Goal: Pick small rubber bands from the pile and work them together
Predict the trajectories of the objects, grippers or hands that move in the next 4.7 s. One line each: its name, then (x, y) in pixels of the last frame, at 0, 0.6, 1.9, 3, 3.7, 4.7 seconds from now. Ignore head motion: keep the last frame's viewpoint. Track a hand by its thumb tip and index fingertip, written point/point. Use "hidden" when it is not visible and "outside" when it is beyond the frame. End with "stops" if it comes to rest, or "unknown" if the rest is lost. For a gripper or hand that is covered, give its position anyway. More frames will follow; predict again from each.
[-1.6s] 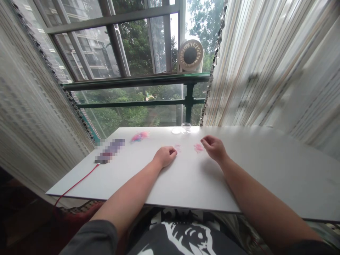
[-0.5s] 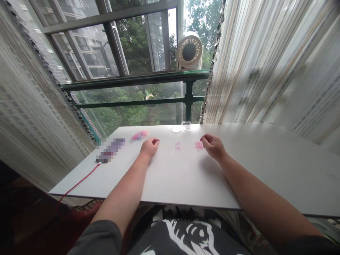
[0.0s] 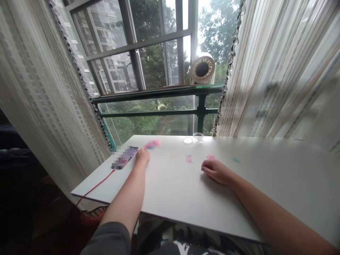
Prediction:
small teal rubber band: hidden hidden (148, 149) (199, 166) stops
left hand: (146, 152)/(145, 149) (144, 154)/(143, 148) (149, 150)/(148, 148) (198, 168)/(197, 163) stops

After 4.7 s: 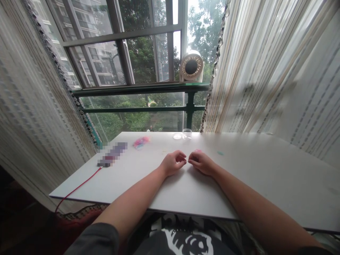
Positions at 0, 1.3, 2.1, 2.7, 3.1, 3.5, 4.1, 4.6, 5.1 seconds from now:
small teal rubber band: (188, 160) (220, 150) (221, 152) stops
left hand: (186, 163)/(186, 159) (183, 161)/(182, 159) (183, 161)/(183, 159) (183, 161)/(183, 160) (183, 161)/(182, 159) (172, 155)/(172, 151) (146, 151)/(146, 149) (145, 151)/(142, 150) (150, 147)/(150, 149)
right hand: (189, 162)/(189, 163) (220, 149)/(220, 151) (224, 152)/(222, 152) (218, 143)/(218, 145) (189, 168)/(192, 167) (189, 165)/(194, 165) stops

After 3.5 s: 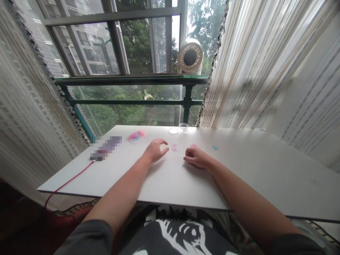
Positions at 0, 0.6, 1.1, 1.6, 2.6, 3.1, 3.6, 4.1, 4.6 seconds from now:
small purple rubber band: hidden hidden hidden (146, 141) (179, 155) (178, 157) (174, 153) (173, 151) hidden
left hand: (168, 149)/(167, 145) (141, 145)/(141, 143) (140, 145)/(137, 143) (145, 141)/(145, 143) (177, 156)/(177, 157) (177, 157)/(177, 158) (174, 154)/(173, 156) (172, 151)/(172, 154) (180, 159)/(179, 160)
right hand: (185, 158)/(189, 159) (185, 158)/(188, 159) (185, 158)/(188, 159) (185, 158)/(188, 159) (180, 159)/(180, 156) (181, 159)/(181, 159) stops

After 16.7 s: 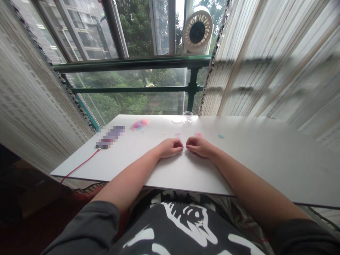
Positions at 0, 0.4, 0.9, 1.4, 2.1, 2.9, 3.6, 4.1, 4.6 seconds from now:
left hand: (183, 149)/(183, 149) (183, 149)/(183, 149) (182, 148)/(182, 149) (182, 148)/(181, 149) (175, 138)/(175, 138) (125, 130)/(124, 125) (142, 133)/(143, 133) (137, 128)/(139, 128) (164, 133)/(165, 131)

